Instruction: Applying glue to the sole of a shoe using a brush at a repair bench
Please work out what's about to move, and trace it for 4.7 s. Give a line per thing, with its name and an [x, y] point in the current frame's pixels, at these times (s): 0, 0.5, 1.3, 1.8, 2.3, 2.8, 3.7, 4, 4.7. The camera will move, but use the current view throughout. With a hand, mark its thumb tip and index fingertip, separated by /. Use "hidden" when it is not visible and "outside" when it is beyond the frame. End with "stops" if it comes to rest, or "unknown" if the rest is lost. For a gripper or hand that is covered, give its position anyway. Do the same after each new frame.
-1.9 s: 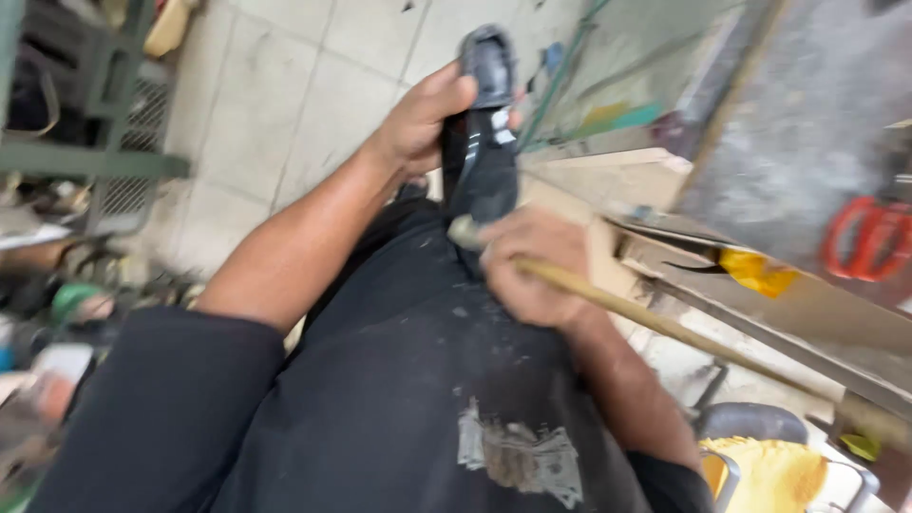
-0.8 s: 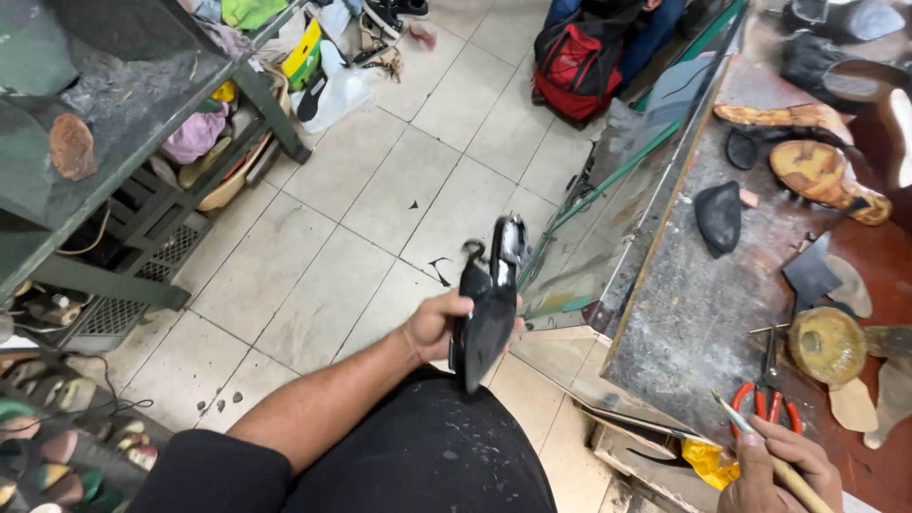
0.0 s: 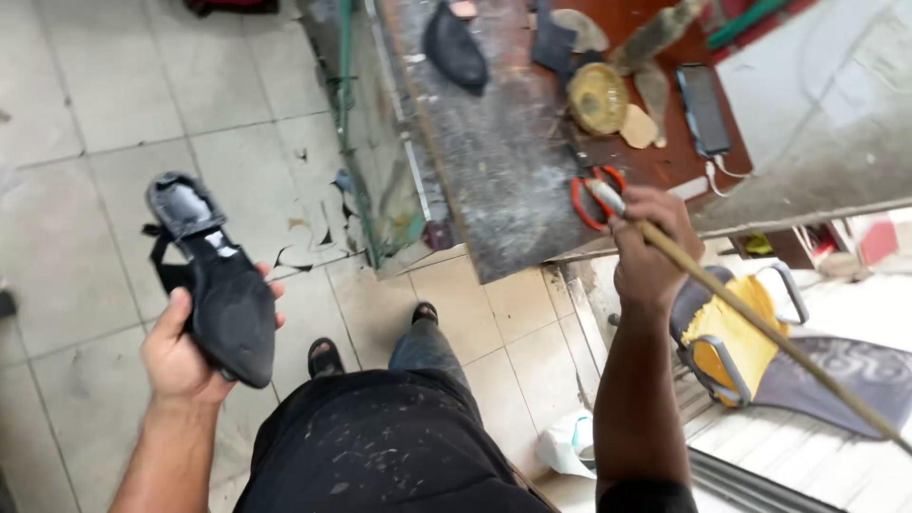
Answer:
black pointed slingback shoe: [214, 278] [350, 147] [429, 114] [373, 137] [371, 154] [387, 158] [370, 155] [365, 161] [342, 147]
long wooden glue brush: [734, 302] [742, 44] [639, 117] [622, 153] [620, 195] [595, 215] [610, 240] [614, 221] [626, 139]
left hand: [180, 291]/[245, 263] [338, 169]/[372, 146] [399, 113]/[457, 101] [347, 137]/[405, 129] [357, 160]/[376, 141] [375, 167]/[389, 155] [360, 170]/[367, 141] [356, 172]/[365, 148] [322, 164]/[335, 127]
right hand: [615, 210]/[627, 215] [618, 93]/[620, 90] [509, 155]/[542, 128] [473, 220]/[517, 234] [451, 202]/[484, 211] [443, 233]/[482, 244] [447, 209]/[475, 222] [438, 205]/[467, 216] [469, 146]/[502, 149]

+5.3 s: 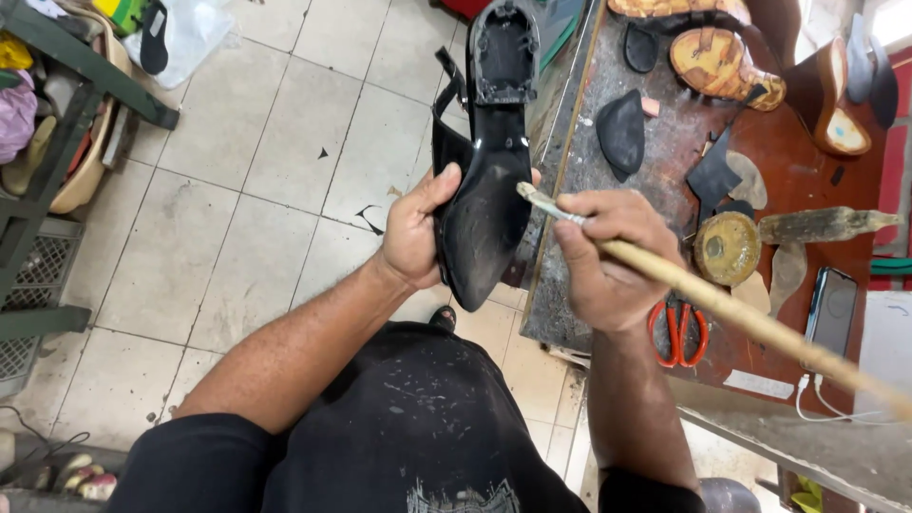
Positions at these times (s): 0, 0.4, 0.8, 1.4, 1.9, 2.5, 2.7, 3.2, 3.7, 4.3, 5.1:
black pointed slingback shoe: [490, 154] [496, 156] [489, 146] [509, 149] [489, 157] [482, 168] [468, 167] [509, 161] [487, 149] [492, 133] [474, 105]
long wooden glue brush: [720, 302] [702, 310] [666, 340] [651, 326] [900, 317] outside [879, 293] [701, 361] [687, 278] [681, 237] [700, 301]
left hand: [466, 164]/[493, 145] [477, 167]/[498, 153] [467, 152]/[486, 138] [481, 144]/[524, 149] [456, 161]/[519, 160] [455, 177]/[504, 174] [439, 171]/[501, 175] [494, 156]/[520, 151] [477, 146]/[494, 136] [468, 140]/[496, 142] [450, 96]/[497, 102]
right hand: [568, 219]/[590, 234] [544, 221]/[571, 237] [519, 280]/[530, 307] [556, 261]/[569, 278] [787, 250]/[806, 256] [747, 237]/[755, 247] [799, 248]/[817, 260] [535, 303]/[564, 337] [526, 277]/[555, 297] [574, 199]/[586, 208] [546, 208]/[586, 230]

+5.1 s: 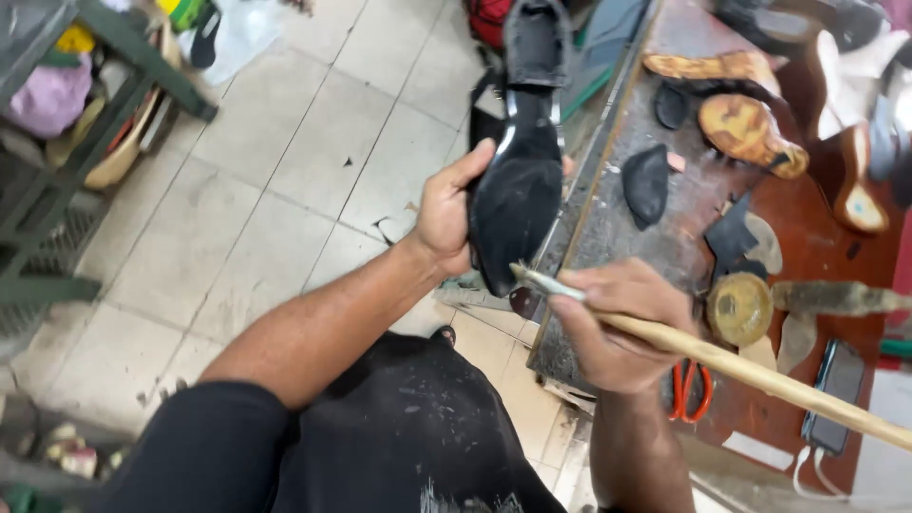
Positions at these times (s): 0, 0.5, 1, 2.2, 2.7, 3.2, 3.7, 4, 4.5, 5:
black pointed slingback shoe: [523, 145] [515, 149] [506, 120] [546, 131] [526, 118] [493, 117] [471, 144] [473, 149] [514, 160] [539, 179]
long wooden glue brush: [720, 359] [735, 319] [658, 222] [727, 326] [638, 367] [668, 340] [638, 366] [636, 373] [639, 391] [693, 363]
left hand: [502, 134]/[545, 145] [495, 143]/[540, 153] [498, 95]/[515, 112] [522, 124]/[573, 142] [501, 130]/[525, 112] [470, 115]/[509, 105] [449, 156]/[479, 137] [450, 155]/[479, 138] [493, 161]/[512, 148] [523, 178]/[539, 167]
right hand: [577, 248]/[614, 275] [599, 232]/[612, 270] [606, 269]/[617, 230] [592, 248]/[606, 251] [537, 270]/[540, 275] [537, 260]/[541, 288] [515, 241]/[525, 256] [519, 243]/[516, 255] [494, 257]/[499, 271] [563, 246]/[564, 259]

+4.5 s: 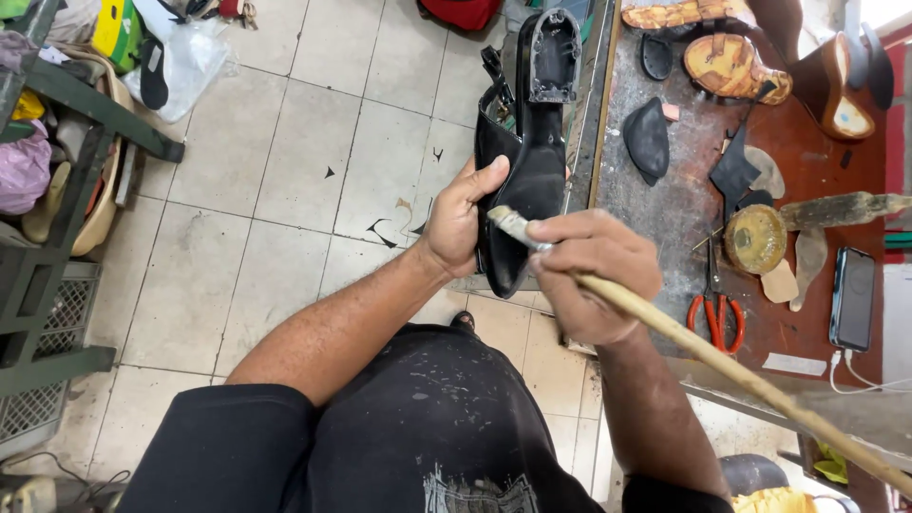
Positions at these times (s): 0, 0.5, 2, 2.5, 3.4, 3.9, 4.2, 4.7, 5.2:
black pointed slingback shoe: [526, 154] [551, 165] [441, 145] [418, 87] outside outside outside [264, 12] [338, 51]
long wooden glue brush: [705, 352] [747, 314] [666, 320] [769, 283] [440, 78] outside outside outside [464, 127]
left hand: [507, 159]/[521, 142] [536, 168]/[547, 153] [412, 142]/[458, 128] [394, 71]/[450, 73] outside outside outside outside/[300, 8] outside/[383, 82]
right hand: [534, 254]/[544, 267] [597, 229]/[602, 242] [487, 226]/[484, 233] [566, 273]/[573, 274] [375, 51]/[386, 64] outside outside [383, 29]/outside [373, 116]/[406, 87]

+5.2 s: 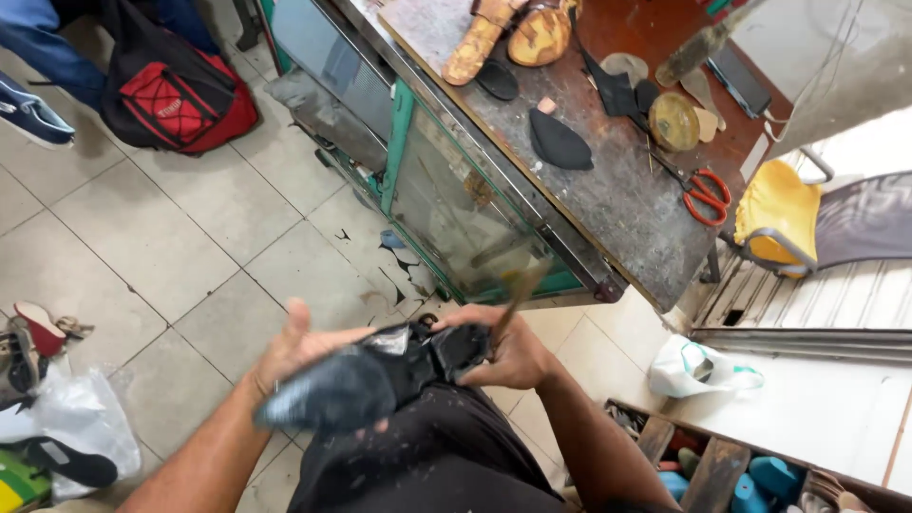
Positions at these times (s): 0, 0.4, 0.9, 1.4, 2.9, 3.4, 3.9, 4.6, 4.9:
black pointed slingback shoe: [379, 373] [470, 223] [483, 139] outside hidden [355, 152] [347, 214] [429, 251] [469, 276]
long wooden glue brush: [510, 311] [617, 256] [631, 194] [575, 84] [806, 134] [772, 81] [759, 145] [723, 328] [759, 283]
left hand: [299, 304]/[411, 340] [494, 288]/[485, 216] [505, 182]/[493, 122] outside unknown
right hand: [454, 378]/[439, 331] [492, 305]/[519, 267] [504, 248]/[529, 191] [475, 128]/[493, 88] [685, 131]/[694, 125] [680, 120]/[685, 123] unknown

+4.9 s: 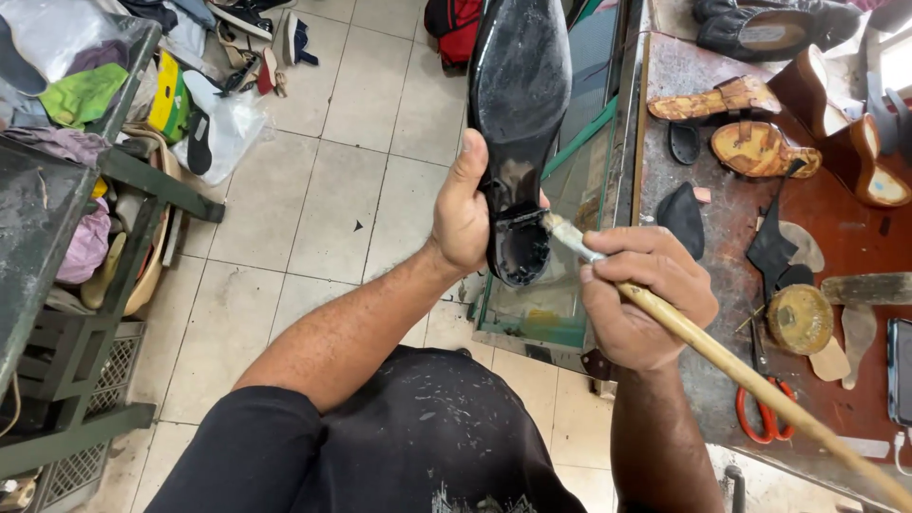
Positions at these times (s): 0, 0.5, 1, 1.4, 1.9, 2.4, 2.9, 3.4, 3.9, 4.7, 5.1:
black pointed slingback shoe: [517, 131] [530, 135] [522, 145] [490, 126] [499, 139] [418, 204] [413, 209] [435, 188] [503, 149] [524, 175] [520, 169]
long wooden glue brush: [727, 365] [746, 348] [730, 339] [696, 388] [736, 419] outside outside outside [743, 341] [692, 333] [684, 329]
left hand: [475, 137]/[539, 182] [491, 147]/[550, 177] [481, 133]/[539, 175] [455, 128]/[518, 142] [463, 133]/[487, 168] [424, 257]/[432, 190] [414, 208]/[429, 204] [404, 174]/[454, 217] [462, 139]/[525, 179] [485, 158]/[522, 196] [485, 155]/[518, 195]
right hand: [580, 265]/[596, 276] [594, 289]/[603, 302] [570, 290]/[579, 310] [539, 326]/[536, 340] [544, 347]/[543, 358] [848, 345]/[854, 337] [832, 321]/[839, 326] [873, 332]/[866, 331] [619, 291]/[652, 295] [553, 283]/[555, 293] [543, 288]/[548, 299]

